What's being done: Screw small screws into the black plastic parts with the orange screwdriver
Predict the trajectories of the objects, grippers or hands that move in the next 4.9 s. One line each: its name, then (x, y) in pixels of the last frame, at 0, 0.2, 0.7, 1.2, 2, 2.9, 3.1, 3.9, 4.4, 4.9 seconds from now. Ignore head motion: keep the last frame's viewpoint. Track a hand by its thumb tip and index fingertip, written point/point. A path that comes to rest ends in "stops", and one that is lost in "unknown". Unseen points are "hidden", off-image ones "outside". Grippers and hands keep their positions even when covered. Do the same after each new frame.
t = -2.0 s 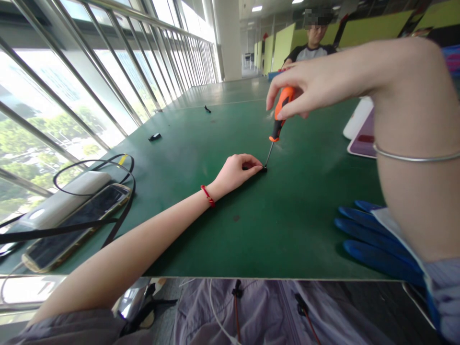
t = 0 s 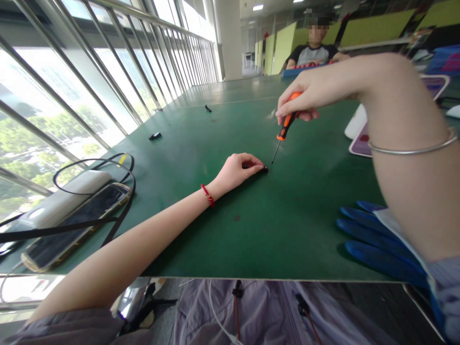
orange and black screwdriver: (287, 123) (286, 123) (287, 123) (287, 122) (287, 124) (291, 168) (291, 170) (292, 167) (292, 170) (289, 174)
small black plastic part: (259, 168) (259, 168) (259, 168) (259, 168) (262, 170) (265, 171) (264, 172) (261, 172) (224, 155) hidden
left hand: (265, 168)/(264, 170) (265, 167)/(263, 169) (266, 171)/(264, 170) (265, 170)/(264, 170) (262, 167)/(261, 166) (266, 172)/(267, 173) (267, 174)/(267, 174) (262, 176)/(262, 176) (224, 161)/(221, 161) unknown
right hand: (277, 117)/(284, 125) (276, 117)/(283, 124) (277, 116)/(282, 124) (278, 116)/(283, 123) (277, 121)/(283, 124) (274, 175)/(273, 171) (274, 176)/(271, 172) (275, 170)/(274, 169) (276, 172)/(275, 173) (274, 177)/(274, 179)

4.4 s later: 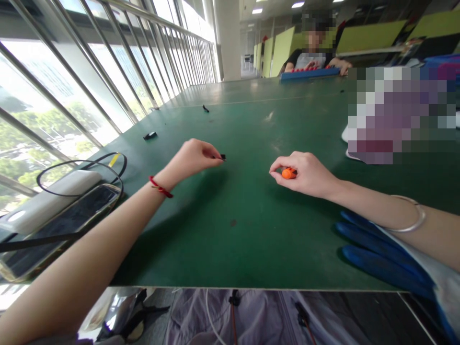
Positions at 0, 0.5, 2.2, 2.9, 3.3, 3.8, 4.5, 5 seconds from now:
orange and black screwdriver: (290, 173) (287, 178) (286, 181) (295, 70) (289, 117) (283, 124) stops
small black plastic part: (221, 157) hidden (143, 165) (254, 170) (259, 172) (259, 170) stops
right hand: (274, 176)/(273, 176) (272, 181)/(272, 182) (272, 185)/(271, 186) (294, 21)/(295, 50) (280, 102)/(289, 110) (271, 112)/(282, 120) (272, 106)/(280, 118) (279, 116)/(277, 110)

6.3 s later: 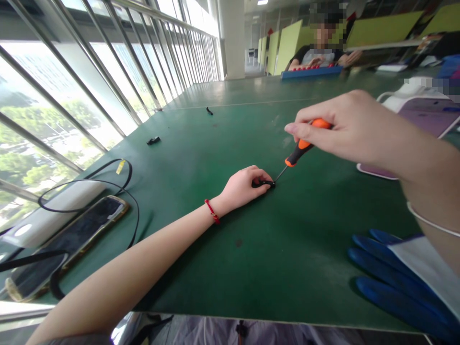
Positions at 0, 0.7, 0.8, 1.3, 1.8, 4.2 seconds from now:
right hand: (289, 134)/(298, 140) (290, 135)/(294, 141) (294, 141)/(289, 138) (292, 145)/(302, 147) (295, 145)/(295, 141) unknown

